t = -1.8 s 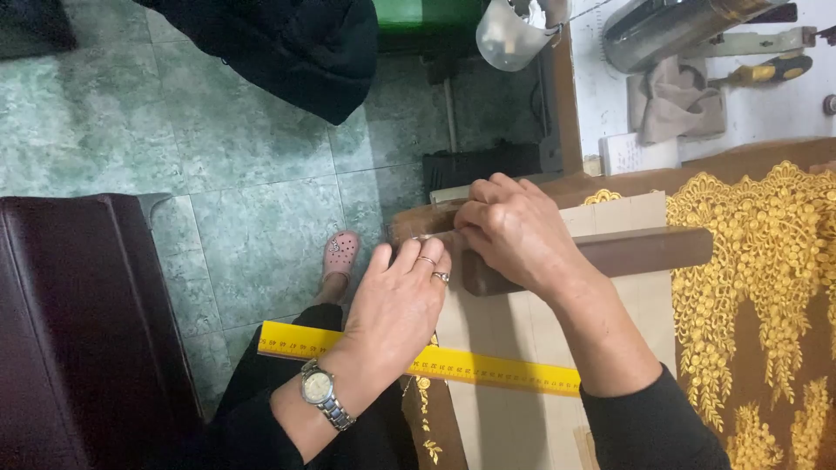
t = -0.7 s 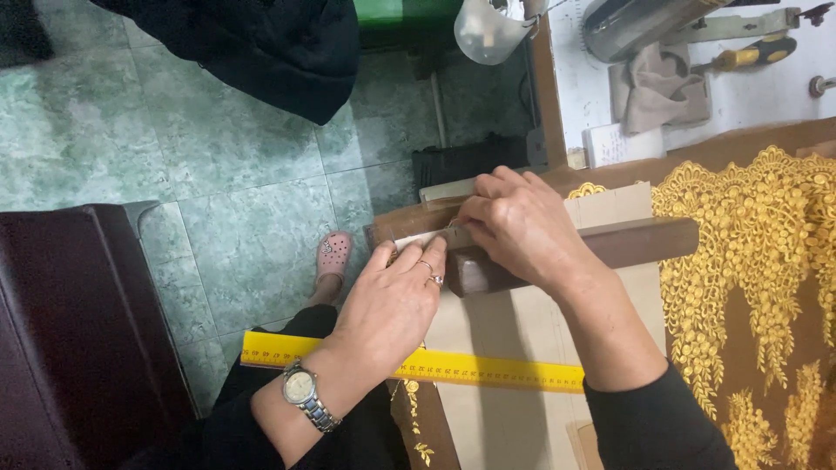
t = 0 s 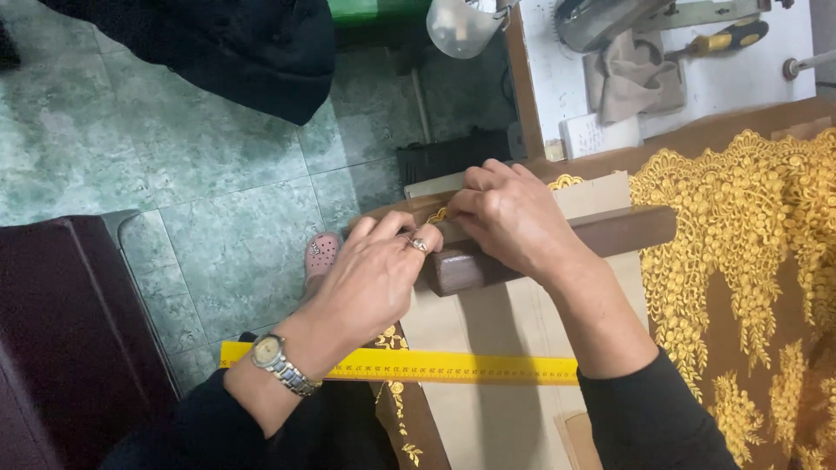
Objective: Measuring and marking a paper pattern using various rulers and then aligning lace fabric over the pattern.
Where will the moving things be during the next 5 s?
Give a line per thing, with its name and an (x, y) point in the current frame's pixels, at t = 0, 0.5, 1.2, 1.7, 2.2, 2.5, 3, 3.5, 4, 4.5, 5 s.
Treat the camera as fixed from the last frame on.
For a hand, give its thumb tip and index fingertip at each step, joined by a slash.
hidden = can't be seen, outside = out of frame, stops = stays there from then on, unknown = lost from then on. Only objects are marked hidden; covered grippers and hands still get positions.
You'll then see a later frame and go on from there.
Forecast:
small blue tailor's chalk: hidden hidden hidden hidden (575, 197) (602, 297) (527, 417) (534, 424) (545, 431) (549, 426) (545, 379)
left hand: (404, 258)/(432, 253) (405, 259)/(427, 255) (447, 227)/(444, 219) (447, 226)/(443, 225) (434, 221)/(427, 218) (337, 284)/(329, 279) (336, 322)/(338, 314) (378, 330)/(378, 323) (390, 339)/(389, 330) (382, 310)/(384, 303) (363, 278)/(368, 269)
right hand: (458, 217)/(455, 210) (457, 213)/(459, 211) (469, 214)/(466, 208) (492, 205)/(492, 204) (576, 207)/(579, 194) (602, 302)/(608, 286) (533, 424)/(521, 412) (538, 436)/(527, 420) (546, 446)/(543, 420) (549, 439)/(544, 423) (542, 389)/(543, 376)

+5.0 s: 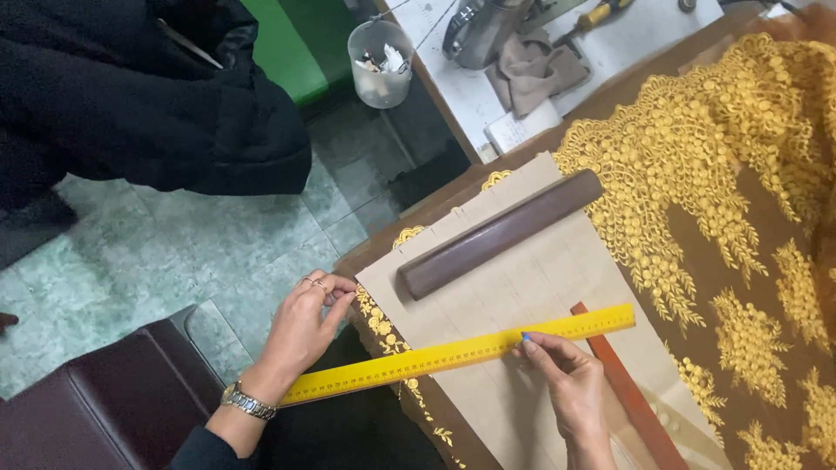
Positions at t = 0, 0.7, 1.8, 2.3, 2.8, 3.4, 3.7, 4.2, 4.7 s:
yellow straight ruler: (447, 356) (447, 356) (447, 356) (447, 356) (447, 356) (448, 347) (447, 339) (443, 336) (452, 335)
small blue tailor's chalk: (526, 337) (521, 352) (528, 372) (524, 368) (529, 371) (550, 403) (559, 427) outside outside
left hand: (350, 298)/(354, 290) (347, 320)/(351, 312) (376, 334)/(379, 331) (376, 335)/(378, 328) (375, 331)/(380, 319) (449, 356)/(449, 346) (459, 364)/(465, 352) (459, 364)/(464, 328) (463, 360)/(453, 341)
right hand: (525, 346)/(526, 335) (521, 361)/(521, 351) (529, 379)/(527, 375) (526, 376)/(524, 372) (531, 379)/(527, 374) (551, 409)/(548, 406) (559, 434)/(557, 425) outside/(579, 468) outside

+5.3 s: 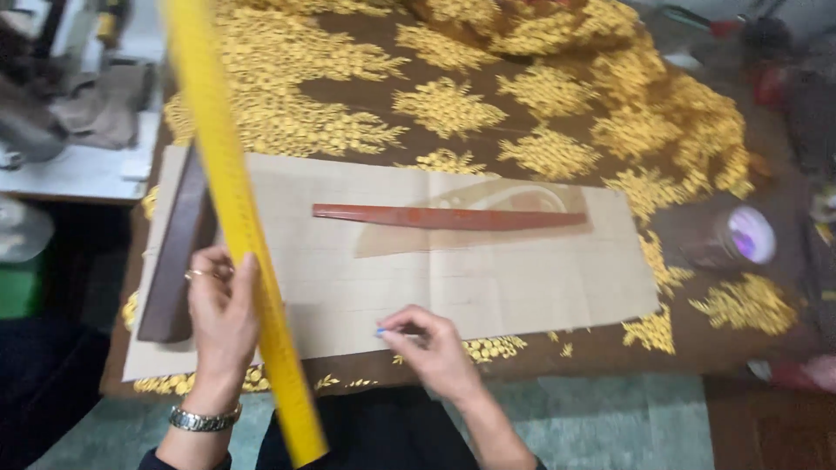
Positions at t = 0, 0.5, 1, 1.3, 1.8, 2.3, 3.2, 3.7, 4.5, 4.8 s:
yellow straight ruler: (240, 228) (346, 211) (637, 224) (698, 242) (689, 251) (689, 254) (705, 255) stops
small blue tailor's chalk: (380, 333) (443, 334) (667, 297) (718, 295) (706, 296) (706, 299) (670, 297) (659, 286) (642, 250) (639, 240)
left hand: (246, 257)/(237, 257) (391, 272)/(382, 262) (411, 295)/(404, 266) (417, 296)/(396, 269) (411, 299)/(394, 276) (418, 287)/(399, 276) (417, 293)/(397, 274) (420, 297)/(401, 276) (417, 298)/(400, 279) (403, 301)/(392, 278)
right hand: (381, 335)/(382, 332) (443, 340)/(444, 338) (667, 302)/(669, 298) (719, 298)/(718, 297) (708, 299)/(707, 298) (709, 300)/(707, 301) (678, 305)/(669, 296) (664, 291)/(658, 286) (647, 258)/(644, 254) (640, 246)/(641, 243)

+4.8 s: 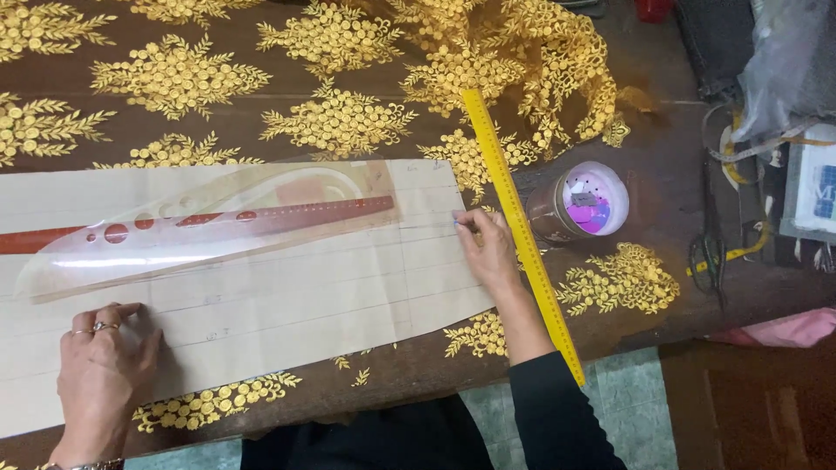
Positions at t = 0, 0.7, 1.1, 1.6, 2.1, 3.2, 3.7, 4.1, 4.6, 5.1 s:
small blue tailor's chalk: (457, 221) (455, 196) (454, 165) (440, 147) (427, 130) stops
round container with purple contents: (583, 202) (583, 202) (583, 202) (583, 202) (583, 202) (583, 202) (583, 202) (583, 202) (574, 193) (706, 140)
left hand: (154, 336)/(136, 310) (162, 334)/(139, 308) (158, 333)/(138, 311) (158, 332)/(142, 310) (162, 333)/(150, 313) (134, 285)/(124, 210) (130, 247)/(111, 201) (148, 251)/(130, 192) (179, 261)/(160, 194) (173, 272)/(151, 203)
right hand: (458, 229)/(459, 224) (458, 193)/(459, 193) (456, 169)/(457, 169) (438, 144)/(439, 138) (328, 183)/(319, 160) (278, 257)/(280, 259) (436, 161)/(433, 153) (499, 166)/(517, 151) (540, 200)/(602, 155) (690, 128)/(759, 107)

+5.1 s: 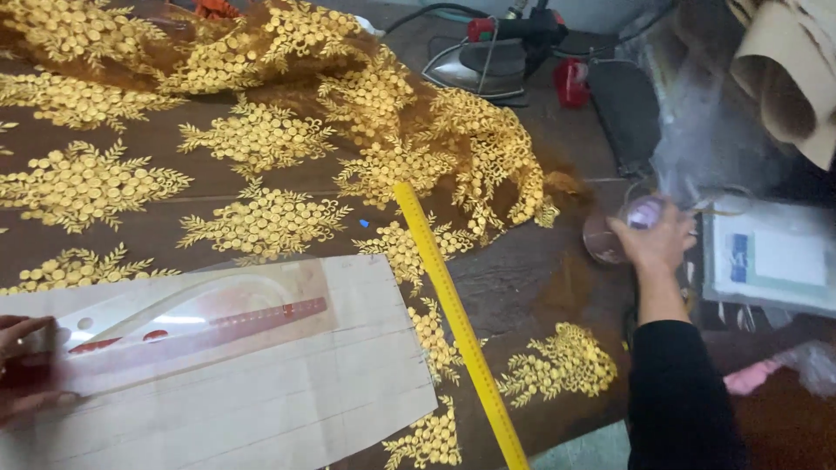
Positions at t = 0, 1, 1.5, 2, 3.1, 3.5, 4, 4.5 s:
yellow straight ruler: (461, 326) (457, 321) (459, 328) (455, 316) (374, 311) (290, 352) stops
gold embroidered lace fabric: (222, 170) (222, 170) (222, 170) (222, 170) (222, 170) (222, 170) (222, 170) (251, 153)
left hand: (72, 398)/(49, 318) (32, 409)/(5, 332) (73, 363)/(65, 315) (346, 250)/(339, 234) (275, 350)/(253, 364) (178, 322)/(165, 304) (257, 253)/(222, 218) (318, 219)/(282, 186)
right hand: (611, 219)/(667, 201) (435, 263)/(450, 252) (433, 289)/(458, 277) (432, 295)/(444, 284) (376, 301)/(369, 286) (299, 348)/(292, 333) (413, 160)/(415, 157) (430, 101)/(433, 95)

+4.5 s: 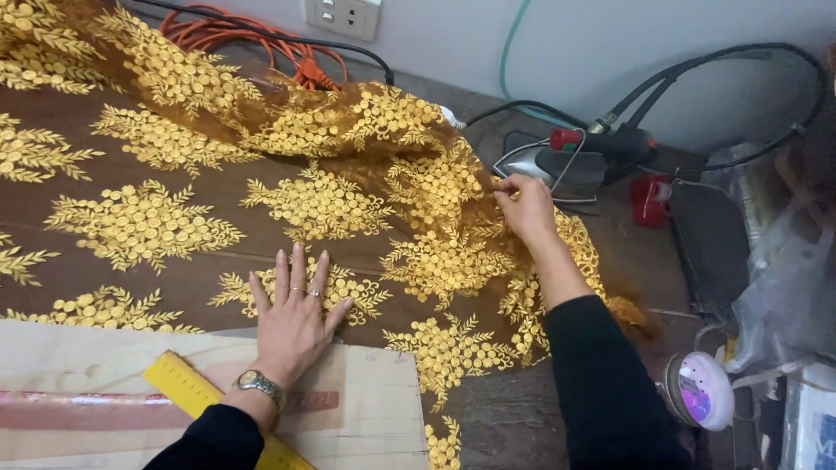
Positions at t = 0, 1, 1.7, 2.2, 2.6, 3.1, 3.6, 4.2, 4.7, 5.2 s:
left hand: (352, 299)/(325, 255) (354, 300)/(328, 258) (354, 301)/(328, 258) (357, 301)/(331, 258) (358, 303)/(331, 256) (360, 302)/(332, 254) (358, 299)/(331, 254) (358, 298)/(333, 253) (342, 288)/(322, 246) (288, 280)/(269, 241)
right hand: (496, 196)/(500, 190) (502, 163)/(505, 156) (547, 167)/(558, 163) (511, 191)/(521, 193) (592, 181)/(605, 164) (631, 280)/(632, 285) (614, 303)/(633, 304) (617, 323)/(653, 302) (340, 308)/(347, 268) (300, 289)/(309, 249)

